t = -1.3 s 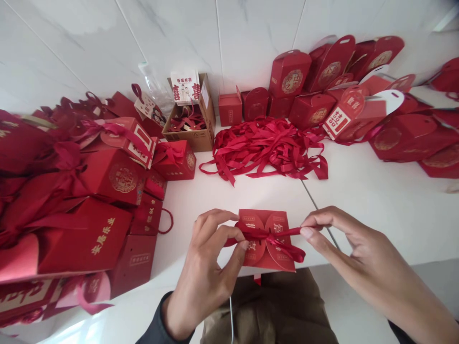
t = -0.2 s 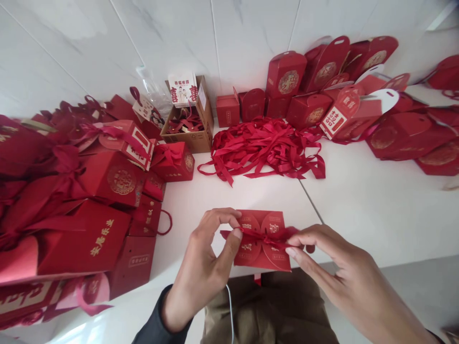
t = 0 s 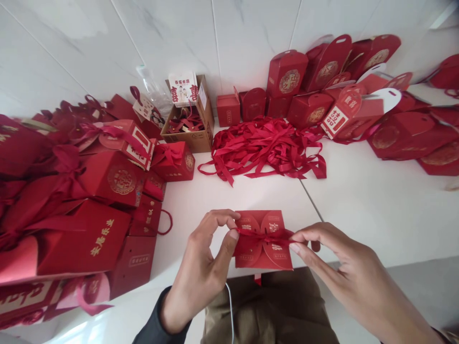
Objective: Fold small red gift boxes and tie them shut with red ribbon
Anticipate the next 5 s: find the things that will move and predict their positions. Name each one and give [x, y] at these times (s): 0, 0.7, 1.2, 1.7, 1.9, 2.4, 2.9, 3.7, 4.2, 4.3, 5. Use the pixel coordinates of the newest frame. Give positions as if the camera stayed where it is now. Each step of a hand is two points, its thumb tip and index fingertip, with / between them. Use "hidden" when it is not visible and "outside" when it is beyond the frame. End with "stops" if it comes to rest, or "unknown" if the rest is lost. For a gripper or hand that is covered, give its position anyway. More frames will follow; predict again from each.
red ribbon tied in a bow: [263, 238] [266, 240] [276, 241] [263, 239] [263, 241] [259, 241] [261, 245] stops
left hand: [233, 228]/[236, 232] [239, 238]/[245, 223] [260, 239]/[268, 240] [234, 238]/[242, 233] [242, 249]/[242, 232] [226, 246]/[233, 246] [219, 255]/[228, 261] [237, 238]/[236, 247] [235, 238]/[232, 249] [235, 239]/[232, 250] [238, 247]/[235, 248]
right hand: [296, 245]/[294, 248] [296, 235]/[291, 236] [300, 230]/[301, 243] [297, 250]/[298, 249] [298, 245]/[299, 249] [294, 244]/[296, 251] [292, 247]/[293, 254] [292, 247]/[294, 256] [295, 246]/[298, 260] [296, 245]/[299, 260] [294, 247]/[294, 251]

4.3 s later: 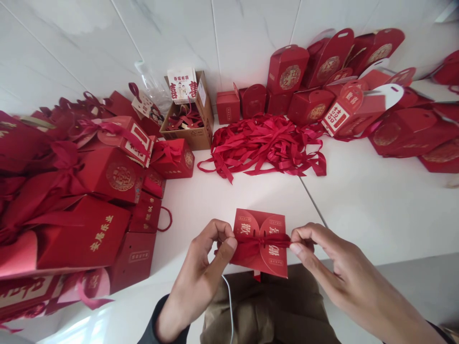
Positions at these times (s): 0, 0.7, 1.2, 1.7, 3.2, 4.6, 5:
left hand: [233, 235]/[231, 246] [236, 242]/[234, 244] [237, 240]/[234, 247] [232, 237]/[230, 245] [228, 231]/[228, 238] [211, 226]/[216, 219] [238, 236]/[242, 242]
right hand: [294, 241]/[297, 256] [292, 243]/[293, 247] [291, 243]/[293, 245] [292, 240]/[294, 245] [294, 244]/[293, 243] [302, 250]/[298, 236] [284, 247]/[284, 251]

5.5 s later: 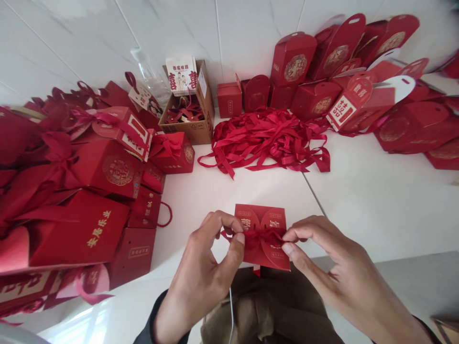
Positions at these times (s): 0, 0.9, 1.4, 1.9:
left hand: [236, 231]/[239, 237] [244, 235]/[246, 229] [246, 237]/[240, 239] [243, 233]/[240, 237]
right hand: [288, 242]/[287, 246] [293, 238]/[293, 241] [298, 241]/[297, 246] [299, 240]/[300, 247]

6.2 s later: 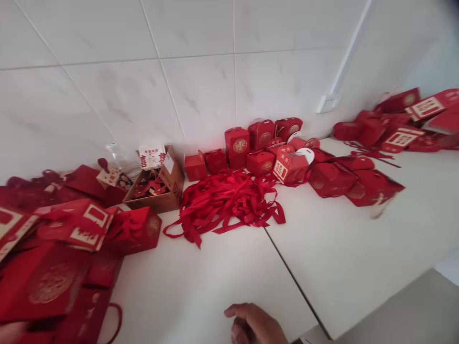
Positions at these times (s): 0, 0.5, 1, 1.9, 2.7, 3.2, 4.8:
red gift box with rounded flaps and gold emblem: [331, 179] [331, 179] [331, 179] [322, 180] [239, 248] [221, 270] [199, 307]
long red satin ribbon: hidden hidden hidden hidden hidden [262, 223] outside

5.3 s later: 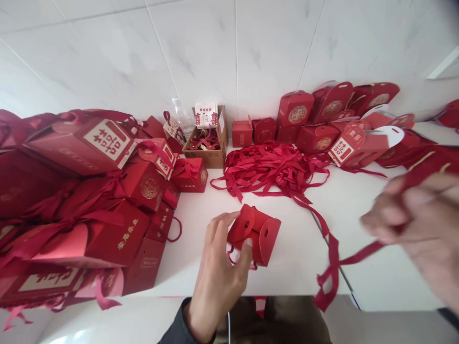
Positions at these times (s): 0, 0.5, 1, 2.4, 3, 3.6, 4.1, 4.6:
long red satin ribbon: [312, 241] [320, 214] [309, 247] [310, 239] [309, 241] [288, 248] stops
left hand: [243, 237]/[241, 214] [253, 245]/[262, 229] [258, 240]/[268, 230] [242, 241]/[239, 227] [232, 226]/[237, 233] [204, 232]/[206, 242] [229, 240]/[235, 230] [241, 222]/[241, 226]

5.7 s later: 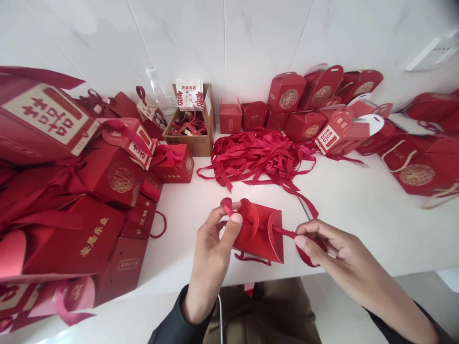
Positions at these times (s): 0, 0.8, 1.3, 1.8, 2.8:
long red satin ribbon: [283, 232] [288, 216] [301, 227] [293, 220] [296, 235]
left hand: [238, 211]/[243, 211] [224, 207]/[227, 217] [226, 208]/[224, 210] [227, 208]/[217, 215] [229, 211]/[237, 205]
right hand: [293, 234]/[296, 243] [314, 205]/[284, 206] [374, 223]/[358, 258] [328, 212]/[330, 235] unknown

